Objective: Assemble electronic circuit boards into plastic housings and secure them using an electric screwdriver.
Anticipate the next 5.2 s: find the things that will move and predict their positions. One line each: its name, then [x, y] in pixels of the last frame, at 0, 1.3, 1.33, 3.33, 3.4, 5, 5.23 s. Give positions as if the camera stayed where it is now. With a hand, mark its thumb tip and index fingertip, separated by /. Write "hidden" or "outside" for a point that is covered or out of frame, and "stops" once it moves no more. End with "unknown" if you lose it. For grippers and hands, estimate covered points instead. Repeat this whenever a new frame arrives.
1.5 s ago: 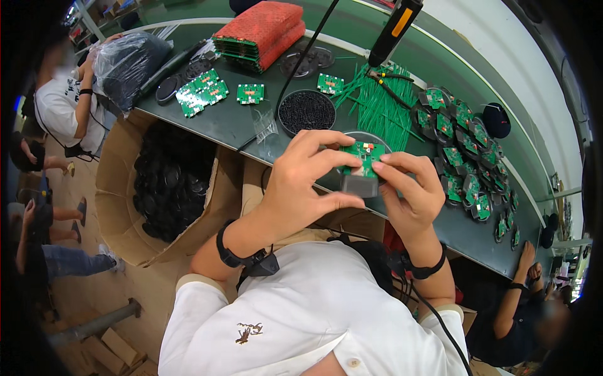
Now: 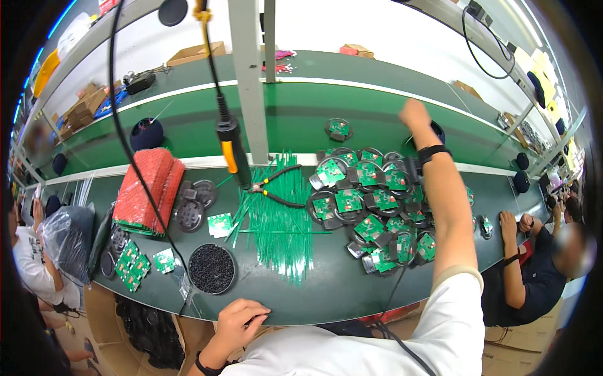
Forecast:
round navy speaker shell: [432, 135] [254, 294] [256, 293] [274, 300] [274, 300] hidden hidden
black and yellow cutting pliers: [269, 188] [269, 188] [269, 188] [314, 300] [314, 299] hidden hidden
left hand: [265, 316]/[267, 311] [284, 327]/[288, 318] [284, 324]/[288, 314] [295, 266]/[294, 264] [295, 266]/[294, 264] [94, 210]/[93, 208] [76, 240]/[78, 235]
right hand: [403, 115]/[406, 114] [316, 205]/[312, 202] [313, 177]/[312, 174] [316, 297]/[311, 281] [313, 297]/[312, 281] unknown

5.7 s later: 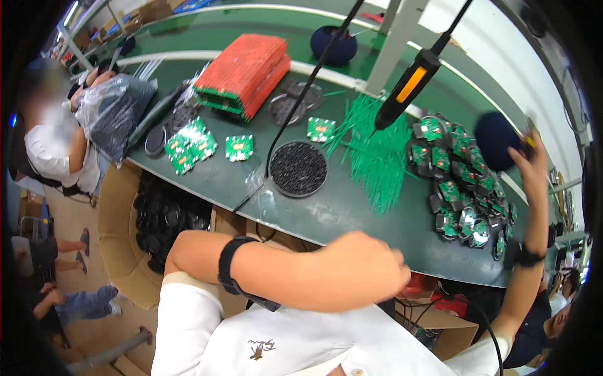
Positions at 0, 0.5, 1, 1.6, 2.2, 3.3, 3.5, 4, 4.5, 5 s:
round navy speaker shell: [497, 141] [438, 85] [463, 97] stops
black and yellow cutting pliers: [529, 141] [445, 82] [418, 70] [416, 70] [414, 70] [391, 193] [391, 191] hidden hidden hidden
small green circuit board: [239, 148] [239, 148] [239, 148] [239, 148] [239, 148] [239, 148] [242, 146] [239, 136] [251, 131] [246, 139]
round black plastic housing: [286, 108] [286, 108] [286, 108] [286, 108] [286, 108] [286, 108] [286, 108] [286, 108] [286, 104] [348, 192]
left hand: [373, 291]/[375, 284] [309, 15]/[304, 16] [370, 47]/[367, 44] [384, 43]/[384, 46] [393, 42]/[393, 45] [218, 115]/[216, 108] [241, 161]/[235, 135] [246, 153]/[229, 129] [260, 143]/[241, 122] [249, 149]/[235, 126]
right hand: [516, 150]/[527, 131] [441, 94]/[445, 80] [410, 78]/[413, 71] [400, 73]/[398, 66] [407, 75]/[408, 67] [388, 201]/[400, 185] [389, 198]/[400, 182] [342, 182]/[346, 178] [295, 98]/[303, 84] [360, 182]/[363, 161]

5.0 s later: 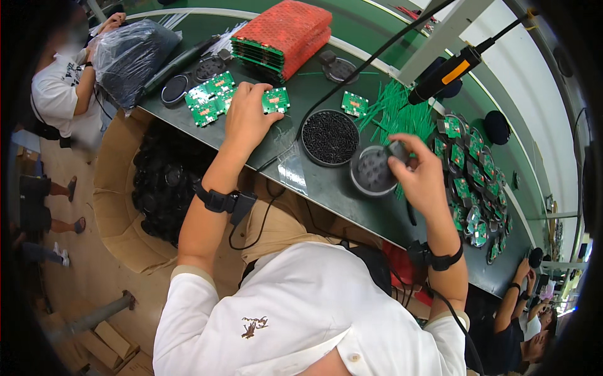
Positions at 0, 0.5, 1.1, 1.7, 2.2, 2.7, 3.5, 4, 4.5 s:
small green circuit board: [275, 101] [280, 99] [280, 99] [274, 101] [350, 176] [374, 187] [365, 193] [364, 181] [367, 184]
round black plastic housing: [376, 169] [366, 189] [366, 189] [364, 190] [372, 189] [372, 189] [364, 187] [369, 189] [371, 188]
left hand: [276, 112]/[267, 85] [374, 279]/[482, 218] [455, 203]/[522, 167] [274, 115]/[268, 86] [348, 194]/[353, 155] [370, 206]/[373, 168] [355, 224]/[363, 183] [357, 203]/[362, 177] [362, 198]/[365, 177]
right hand: [389, 161]/[394, 142] [421, 199]/[435, 159] [524, 195]/[546, 165] [389, 211]/[378, 189] [372, 199]/[378, 174] [381, 189]/[382, 169] [376, 189]/[373, 180] [377, 204]/[375, 183] [375, 197]/[374, 179]

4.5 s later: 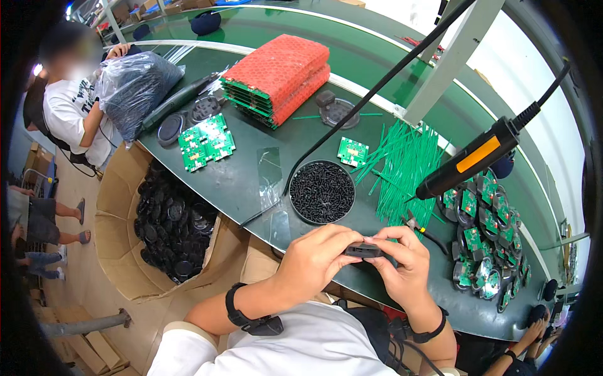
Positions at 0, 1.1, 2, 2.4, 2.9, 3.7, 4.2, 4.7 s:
black and orange electric screwdriver: [469, 158] [469, 158] [469, 158] [469, 158] [469, 158] [465, 192] [459, 195] [451, 203]
small green circuit board: [363, 243] [365, 243] [350, 256] stops
round black plastic housing: [363, 251] [365, 251] [351, 249] [351, 246] [354, 247] [350, 253] stops
left hand: [355, 259]/[357, 237] [355, 259]/[359, 237] [340, 297]/[343, 264] [341, 295]/[345, 263] [343, 291]/[347, 261] [331, 201]/[330, 195] [332, 196]/[332, 190] [334, 227]/[342, 219]
right hand: [369, 258]/[368, 239] [370, 257]/[374, 245] [361, 280]/[361, 262] [360, 263]/[363, 246] [373, 264]/[376, 247] [437, 208]/[435, 161] [440, 202]/[423, 165] [510, 222]/[424, 175]

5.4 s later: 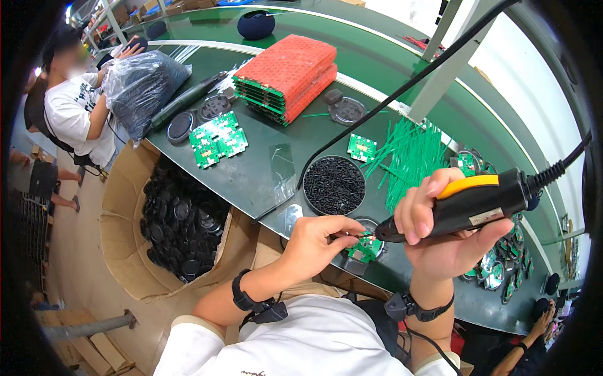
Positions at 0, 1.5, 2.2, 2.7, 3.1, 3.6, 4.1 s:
black and orange electric screwdriver: [457, 205] [437, 204] [435, 204] [433, 197] [455, 217] stops
small green circuit board: [366, 247] [366, 245] [366, 244] [366, 243] [370, 242] [500, 195] [466, 126]
round black plastic housing: [363, 246] [362, 247] [363, 245] [364, 245] [371, 239] [499, 197] [465, 127]
left hand: [352, 237]/[361, 228] [358, 248]/[364, 222] [359, 246]/[361, 217] [356, 248]/[360, 217] [358, 272]/[363, 225] [357, 267]/[365, 252] [361, 265]/[368, 256]
right hand: [527, 235]/[432, 185] [492, 237]/[403, 181] [478, 232]/[398, 195] [464, 223]/[396, 175] [419, 223]/[431, 200] [501, 198]/[498, 197] [469, 124]/[470, 130]

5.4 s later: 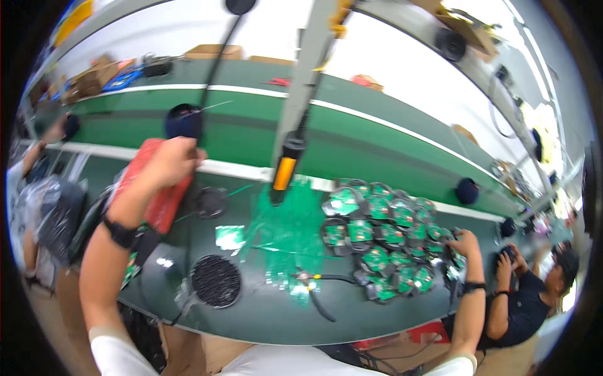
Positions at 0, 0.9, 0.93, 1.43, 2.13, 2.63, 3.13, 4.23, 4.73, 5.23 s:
round navy speaker shell: [185, 123] [190, 122] [190, 122] [221, 125] [228, 129] [233, 130] [240, 132] [231, 157] stops
black and yellow cutting pliers: [314, 283] [364, 163] [360, 156] [298, 114] [267, 120] [273, 123] [279, 125] [305, 275] [296, 285] [290, 290]
green circuit board strip: [125, 270] [125, 270] [125, 270] [125, 270] [125, 270] [125, 270] [125, 270] [125, 270] [128, 267] [216, 314]
left hand: [196, 162]/[196, 159] [215, 121]/[216, 114] [217, 120]/[218, 114] [238, 105]/[237, 102] [251, 106]/[249, 106] [256, 107]/[255, 108] [263, 108]/[262, 110] [117, 222]/[112, 213] [134, 272]/[121, 263] [213, 317]/[210, 306]
right hand: [449, 238]/[456, 231] [385, 176]/[371, 179] [376, 166]/[364, 168] [297, 117]/[293, 122] [266, 131]/[274, 124] [270, 135]/[279, 127] [277, 133]/[288, 128] [311, 292]/[315, 279] [297, 294]/[305, 287] [217, 312]/[227, 300]

